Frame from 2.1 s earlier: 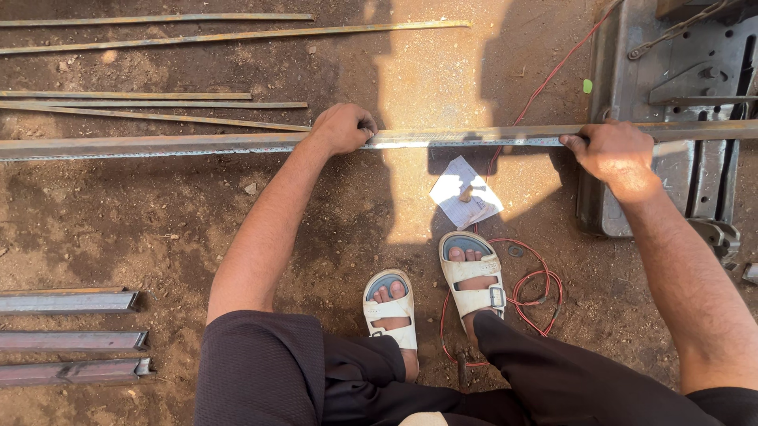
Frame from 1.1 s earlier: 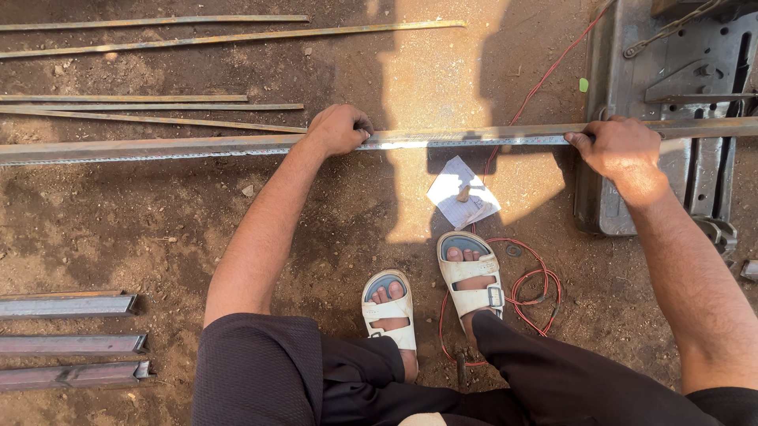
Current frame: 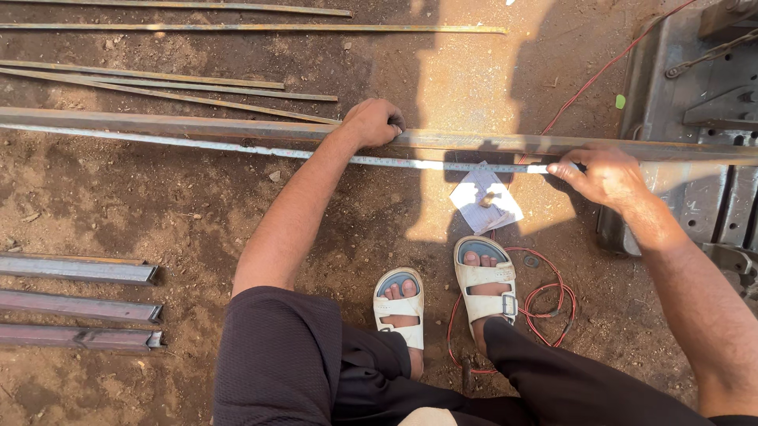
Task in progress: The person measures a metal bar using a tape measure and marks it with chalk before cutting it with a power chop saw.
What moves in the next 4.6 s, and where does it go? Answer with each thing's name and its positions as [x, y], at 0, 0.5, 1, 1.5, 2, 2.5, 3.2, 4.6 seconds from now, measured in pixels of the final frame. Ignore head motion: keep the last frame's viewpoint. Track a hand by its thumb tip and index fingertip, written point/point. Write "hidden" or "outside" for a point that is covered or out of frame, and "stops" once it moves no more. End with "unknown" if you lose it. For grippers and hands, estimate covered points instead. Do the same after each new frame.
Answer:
steel tape measure: [397, 162] [394, 159] [402, 145] [403, 145] [404, 142] [406, 144] stops
right hand: [552, 169]/[566, 160] [546, 170]/[560, 162] [549, 153]/[564, 148] [551, 152]/[566, 148] [549, 152]/[565, 146] [545, 154]/[563, 148] stops

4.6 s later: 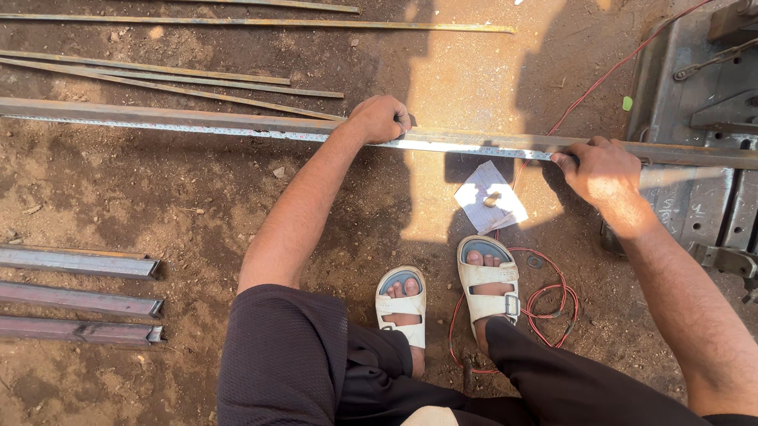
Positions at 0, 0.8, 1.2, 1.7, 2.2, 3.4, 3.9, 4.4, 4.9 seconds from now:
steel tape measure: [409, 144] [400, 144] [398, 143] [398, 147] [398, 149] [388, 139] [369, 143] [368, 138] [377, 144]
left hand: [399, 128]/[406, 130] [389, 116]/[389, 113] [452, 169]/[452, 169] [446, 205]/[454, 194] [461, 196]/[463, 197] [453, 227]/[460, 214] [302, 96]/[303, 94] [299, 104]/[299, 101] [304, 114]/[307, 112]
right hand: [555, 157]/[568, 152] [568, 158]/[579, 154] [576, 158]/[591, 154] [573, 160]/[588, 157] [571, 161]/[587, 157] [574, 159]/[588, 156] [577, 157]/[592, 155] [579, 153]/[597, 154] [593, 149]/[613, 153]

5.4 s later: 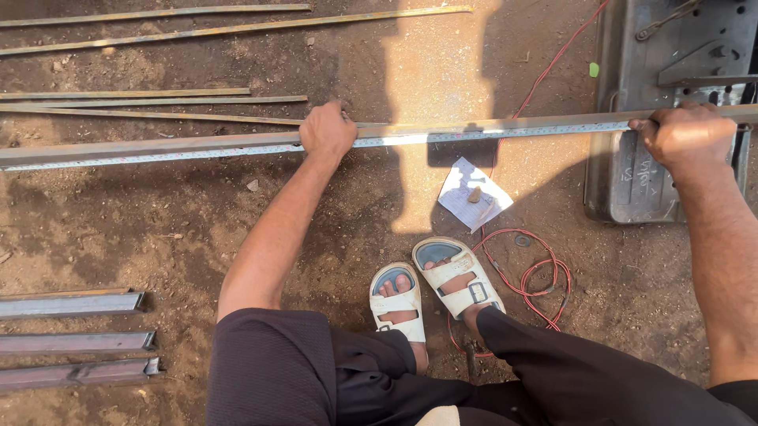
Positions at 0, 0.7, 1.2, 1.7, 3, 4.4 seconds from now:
steel tape measure: [373, 142] [367, 145] [368, 143] [369, 139] [375, 147] [315, 173]
left hand: [344, 117]/[341, 114] [353, 117]/[347, 113] [353, 115]/[350, 112] [356, 105]/[353, 104] [362, 114]/[363, 108] [223, 184]/[230, 176]
right hand: [642, 131]/[664, 126] [636, 144]/[665, 133] [605, 139]/[629, 126] [577, 135]/[601, 127] [590, 134]/[610, 127] [505, 146]/[518, 156]

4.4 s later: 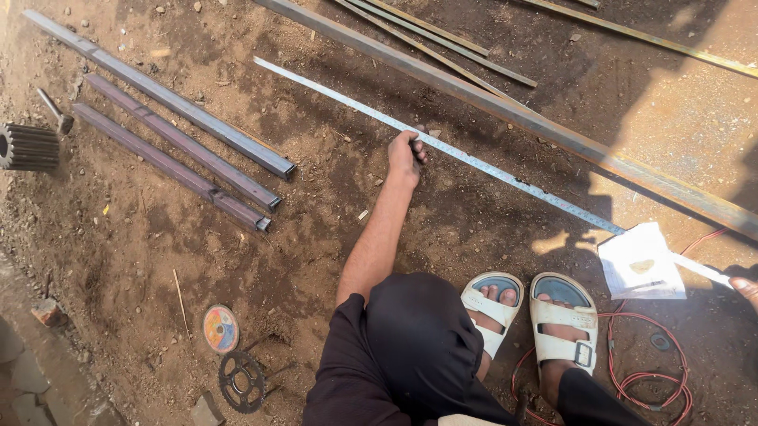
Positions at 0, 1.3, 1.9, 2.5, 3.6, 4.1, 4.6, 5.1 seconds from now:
steel tape measure: [491, 170] [484, 135] [479, 118] [498, 99] [492, 106] [488, 105] [501, 114] [508, 114]
small white chalk piece: hidden hidden hidden hidden hidden hidden [628, 155] [677, 169]
left hand: [413, 135]/[422, 131] [399, 84]/[406, 82] [419, 94]/[419, 100] [615, 114]/[624, 112] [608, 143]/[616, 143] [593, 142]/[599, 139] [627, 157]/[632, 155] [676, 179]/[684, 179]
right hand: [708, 259]/[712, 278] [721, 252]/[724, 270] [745, 258]/outside [743, 217]/[756, 224] outside outside [757, 233]/outside [755, 229]/outside

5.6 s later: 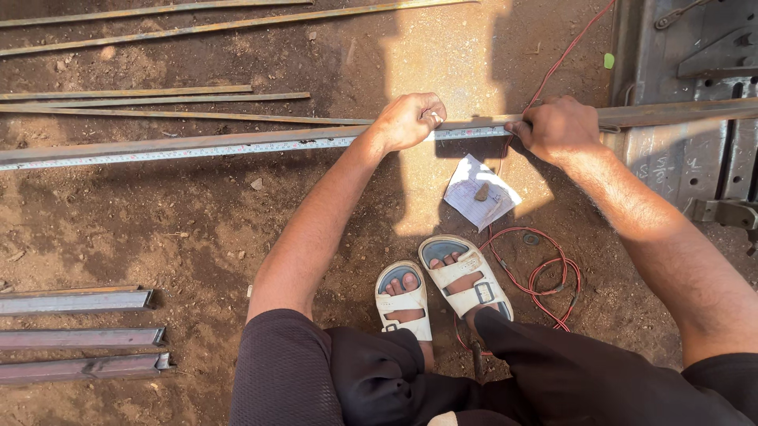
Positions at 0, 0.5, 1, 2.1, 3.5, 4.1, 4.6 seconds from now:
small white chalk piece: [435, 116] [460, 120] [462, 123] [454, 120] [471, 123] [474, 121] hidden
left hand: [434, 120]/[441, 120] [465, 128]/[470, 122] [461, 127]/[466, 124] [447, 130]/[460, 125] [471, 131]/[478, 129] [472, 124]/[471, 131] [475, 115]/[469, 123]

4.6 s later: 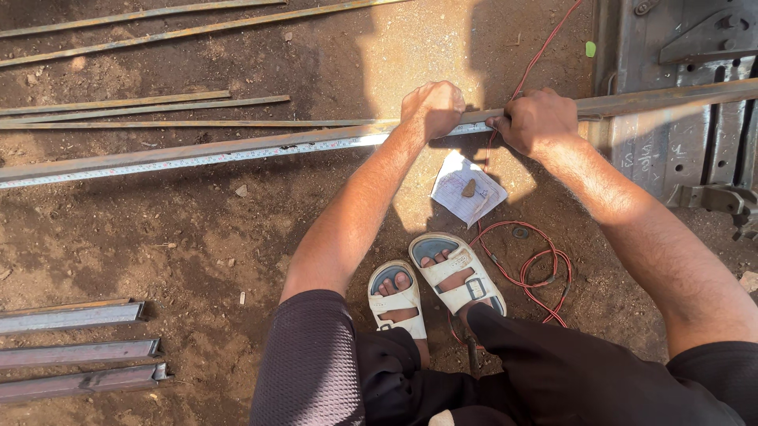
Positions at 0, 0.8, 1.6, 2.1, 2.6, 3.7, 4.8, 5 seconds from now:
steel tape measure: [278, 150] [273, 147] [260, 141] [222, 188] [218, 178] [286, 211] [429, 164] [471, 154]
left hand: [459, 108]/[454, 116] [457, 120]/[461, 117] [436, 156]/[438, 148] [301, 214]/[295, 201] [256, 274]/[252, 260] [266, 227]/[254, 213] [256, 173]/[242, 130] [249, 157]/[232, 111]
right hand: [488, 123]/[509, 123] [487, 122]/[510, 123] [490, 107]/[513, 108] [485, 123]/[512, 117] [487, 133]/[510, 123] [489, 193]/[484, 190] [570, 154]/[592, 141] [578, 162]/[602, 147]

